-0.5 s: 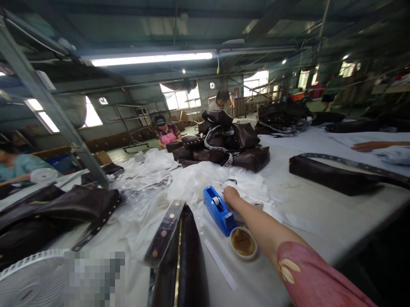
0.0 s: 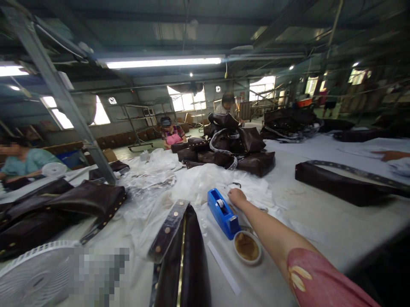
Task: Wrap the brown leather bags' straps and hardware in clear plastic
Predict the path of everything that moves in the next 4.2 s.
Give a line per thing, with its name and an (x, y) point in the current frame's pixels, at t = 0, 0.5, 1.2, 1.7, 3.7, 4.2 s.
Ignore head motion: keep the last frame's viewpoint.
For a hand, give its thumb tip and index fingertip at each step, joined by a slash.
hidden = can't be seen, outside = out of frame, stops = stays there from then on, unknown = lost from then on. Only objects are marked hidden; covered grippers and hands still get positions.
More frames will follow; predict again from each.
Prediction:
small clear plastic sheet: hidden (197, 284) outside outside hidden outside
right hand: (225, 191)/(228, 189) outside outside outside outside unknown

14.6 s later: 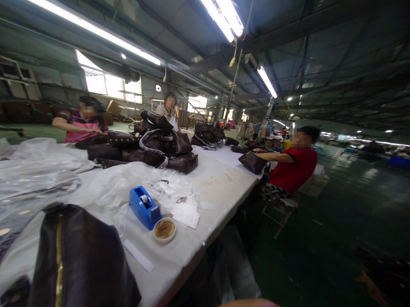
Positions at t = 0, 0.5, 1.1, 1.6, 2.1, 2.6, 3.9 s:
brown leather bag with gold zipper and studded strap: hidden (71, 287) outside outside (55, 296) (74, 282) (60, 287)

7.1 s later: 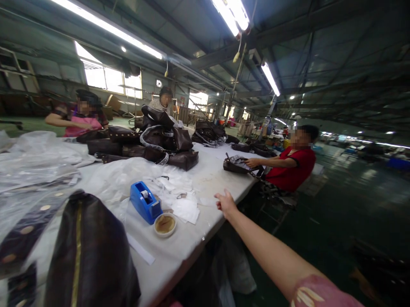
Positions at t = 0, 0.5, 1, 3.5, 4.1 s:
brown leather bag with gold zipper and studded strap: hidden hidden hidden (35, 286) (13, 294)
right hand: (217, 192)/(220, 190) (196, 205)/(197, 202) (166, 212)/(164, 209) (144, 219)/(148, 216) outside

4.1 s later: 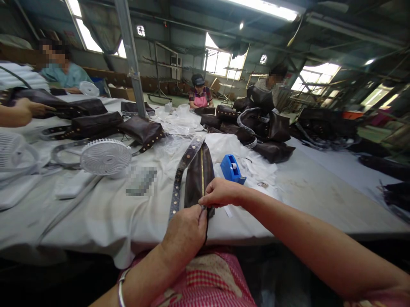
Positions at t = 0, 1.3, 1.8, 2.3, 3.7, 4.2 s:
brown leather bag with gold zipper and studded strap: (199, 177) (213, 178) (212, 177) (212, 176) (204, 179) (202, 179)
small clear plastic sheet: (203, 206) (212, 203) (207, 201) (203, 199) (194, 212) (184, 210)
left hand: (204, 210)/(205, 219) (211, 203)/(207, 212) unknown
right hand: (199, 202)/(209, 207) (211, 210)/(214, 202) unknown

